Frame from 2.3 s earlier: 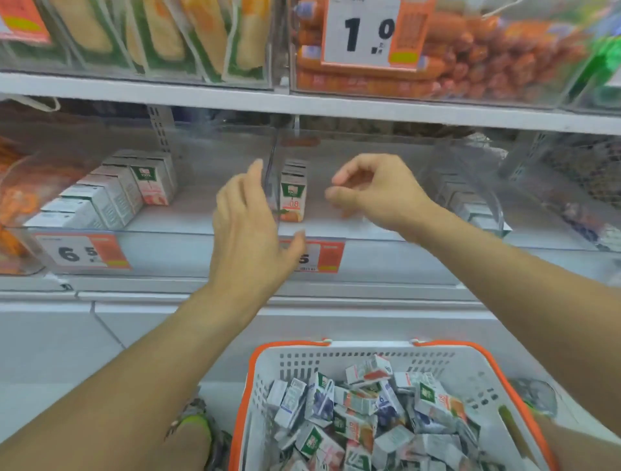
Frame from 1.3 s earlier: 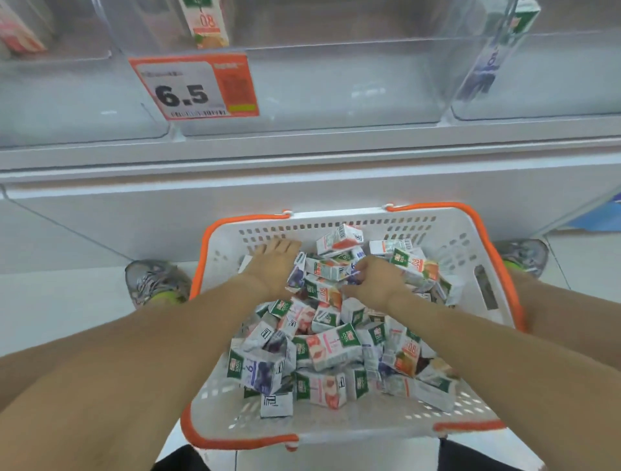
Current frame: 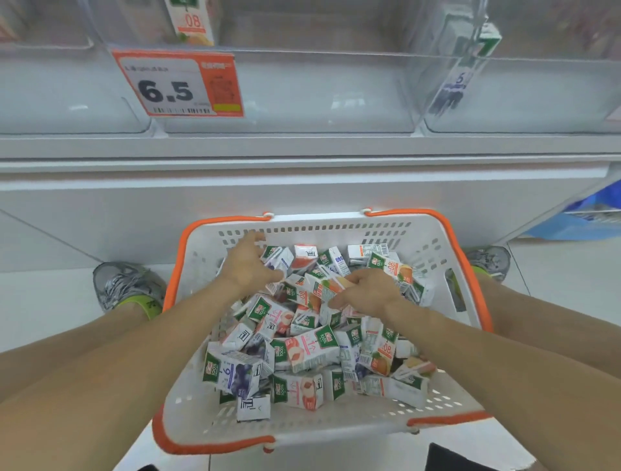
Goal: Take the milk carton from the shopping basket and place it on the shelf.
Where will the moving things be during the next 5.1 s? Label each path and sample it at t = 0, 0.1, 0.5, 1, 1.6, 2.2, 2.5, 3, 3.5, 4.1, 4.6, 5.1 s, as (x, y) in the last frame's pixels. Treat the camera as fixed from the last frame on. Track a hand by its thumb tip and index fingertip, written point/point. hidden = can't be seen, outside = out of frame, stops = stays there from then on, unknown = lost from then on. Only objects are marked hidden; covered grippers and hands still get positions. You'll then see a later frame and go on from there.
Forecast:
purple grape juice carton: (278, 266) (274, 262) (236, 249) (215, 161) (178, 148) (149, 126) (160, 136) (271, 185) outside (441, 104) (450, 89) (450, 89)
orange juice carton: (327, 284) (320, 274) (298, 186) (277, 91) (224, 91) (181, 23) stops
left hand: (282, 275)/(265, 238) (278, 266)/(271, 250) (278, 198)/(293, 206) (241, 85)/(264, 78) (165, 80)/(169, 41) (92, 28)/outside (88, 17)/(87, 14) outside/(291, 72) (387, 91)/(389, 48) (365, 80)/(387, 54) (379, 202)/(387, 202) (313, 369)/(307, 340)
right hand: (327, 303)/(341, 291) (323, 293)/(334, 288) (321, 217)/(302, 207) (294, 107)/(278, 110) (210, 27)/(230, 37) (167, 12)/outside outside (258, 163)/(246, 114) outside (496, 57)/(486, 45) (397, 258)/(395, 242) (390, 350)/(360, 324)

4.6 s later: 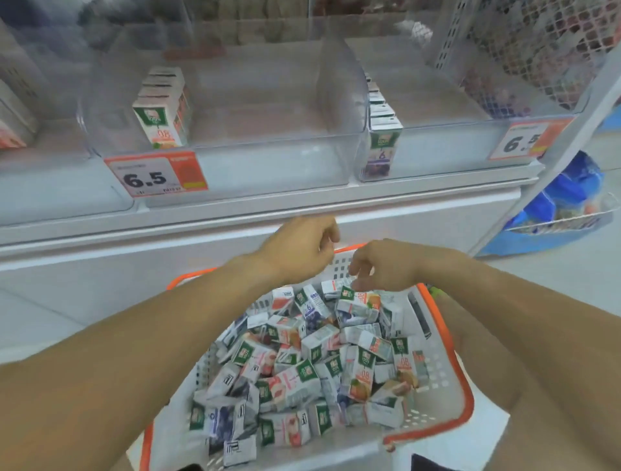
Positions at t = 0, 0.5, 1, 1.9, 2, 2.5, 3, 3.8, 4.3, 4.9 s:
pink peach juice carton: (294, 384) (298, 378) (288, 345) (242, 221) (225, 193) (136, 167) (73, 177) outside outside outside
orange juice carton: (320, 343) (320, 343) (339, 342) (316, 203) (299, 191) (191, 73) (156, 132) hidden hidden hidden
left hand: (326, 242)/(333, 240) (297, 405)/(290, 377) (304, 364)/(290, 349) (289, 239)/(286, 224) (275, 210)/(279, 207) (183, 170)/(180, 167) (110, 181)/(95, 165) outside outside outside
right hand: (351, 286)/(351, 273) (367, 376)/(338, 355) (348, 356)/(335, 331) (330, 200)/(313, 179) (313, 184)/(299, 155) (189, 68)/(195, 26) (140, 125)/(143, 107) outside outside outside

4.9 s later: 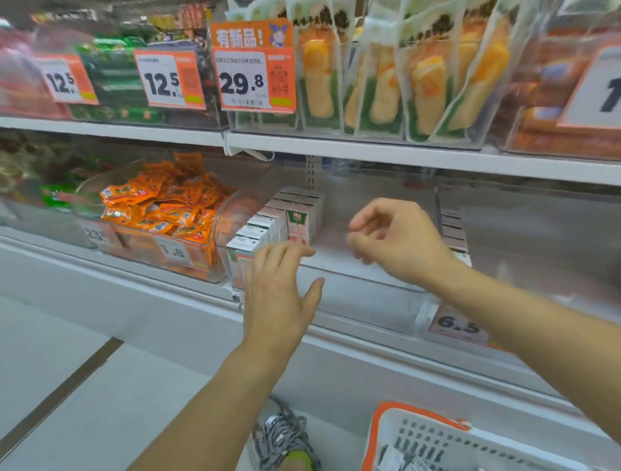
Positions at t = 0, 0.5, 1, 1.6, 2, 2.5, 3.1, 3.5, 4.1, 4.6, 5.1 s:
purple grape juice carton: outside outside outside outside outside (501, 461) (559, 384) (501, 371) (308, 318) (294, 340) (381, 345)
pink peach juice carton: outside outside outside outside outside outside outside outside (365, 222) (293, 234) (295, 236)
left hand: (320, 281)/(312, 256) outside outside outside outside outside outside outside/(582, 396) (329, 330)/(328, 320) (301, 347)/(300, 327) (389, 359)/(397, 335)
right hand: (352, 239)/(356, 234) outside outside outside outside outside outside outside/(620, 374) (374, 228)/(396, 208) (289, 228)/(303, 212) (401, 300)/(403, 289)

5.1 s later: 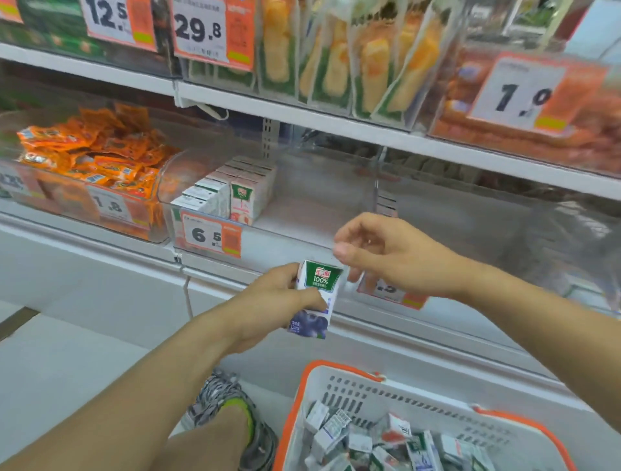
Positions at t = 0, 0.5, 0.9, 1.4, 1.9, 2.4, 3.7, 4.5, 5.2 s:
purple grape juice carton: (315, 299) (549, 378) outside (578, 253) stops
purple grape juice carton: outside outside outside outside outside outside outside outside (468, 355)
orange juice carton: hidden hidden hidden hidden hidden hidden outside outside (557, 373)
left hand: (320, 307)/(329, 288) (550, 387)/(541, 359) (602, 337)/(583, 295) (589, 340)/(582, 333) (619, 344)/(596, 306) outside outside outside (501, 339)/(483, 353)
right hand: (332, 251)/(337, 245) (571, 370)/(548, 351) outside (567, 250)/(576, 238) outside outside outside outside (564, 387)/(535, 348)

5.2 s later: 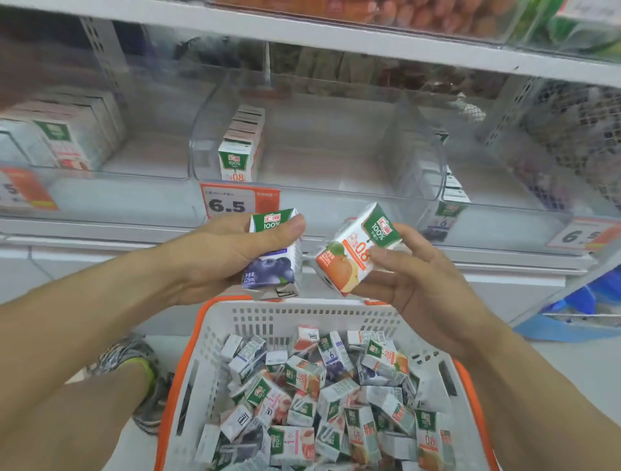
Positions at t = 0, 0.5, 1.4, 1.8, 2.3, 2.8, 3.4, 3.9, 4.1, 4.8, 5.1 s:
purple grape juice carton: (273, 253) (218, 222) (274, 206) (460, 189) (475, 139) (443, 149) stops
orange juice carton: (358, 249) (226, 150) (216, 166) hidden hidden hidden hidden hidden hidden hidden hidden
pink peach juice carton: (338, 398) (338, 398) (338, 398) (338, 398) (338, 398) (338, 398) (338, 398) (338, 398) (340, 392) (325, 379) (301, 359)
orange juice carton: hidden hidden hidden hidden hidden hidden (397, 408) (397, 408) (383, 399) (388, 360) (385, 337)
left hand: (301, 228)/(302, 248) (226, 209)/(225, 202) (281, 190)/(278, 179) (423, 187)/(399, 143) (416, 219)/(413, 201) (411, 220)/(409, 203) (411, 308)/(416, 295) (331, 411)/(322, 395) (337, 407)/(323, 391) (324, 381)/(316, 367) (319, 325)/(320, 329)
right hand: (368, 260)/(360, 232) (243, 163)/(244, 135) (285, 172)/(280, 173) (485, 203)/(470, 181) (479, 138)/(491, 125) (441, 147)/(467, 128) (420, 366)/(420, 358) (380, 418)/(389, 388) (382, 413)/(392, 400) (391, 358)/(398, 338) (390, 328)/(394, 302)

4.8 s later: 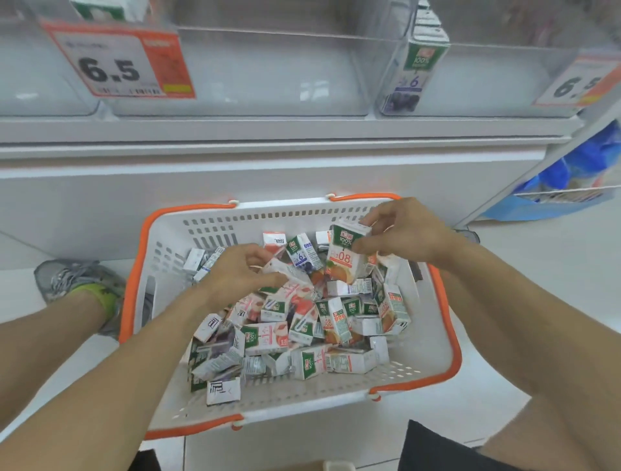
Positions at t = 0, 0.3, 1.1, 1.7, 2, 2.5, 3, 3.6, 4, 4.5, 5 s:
pink peach juice carton: (288, 279) (246, 259) outside outside outside outside outside outside outside hidden hidden
orange juice carton: (346, 251) (330, 220) outside (113, 35) (134, 70) stops
left hand: (287, 280)/(278, 269) (262, 220)/(271, 227) outside/(41, 42) outside outside outside outside outside outside (230, 295)/(224, 286) (221, 309)/(210, 296)
right hand: (352, 250)/(361, 229) (342, 211)/(349, 183) outside (81, 5)/(87, 24) (90, 3)/(110, 39) outside outside outside outside (287, 274)/(285, 275) (282, 283)/(281, 261)

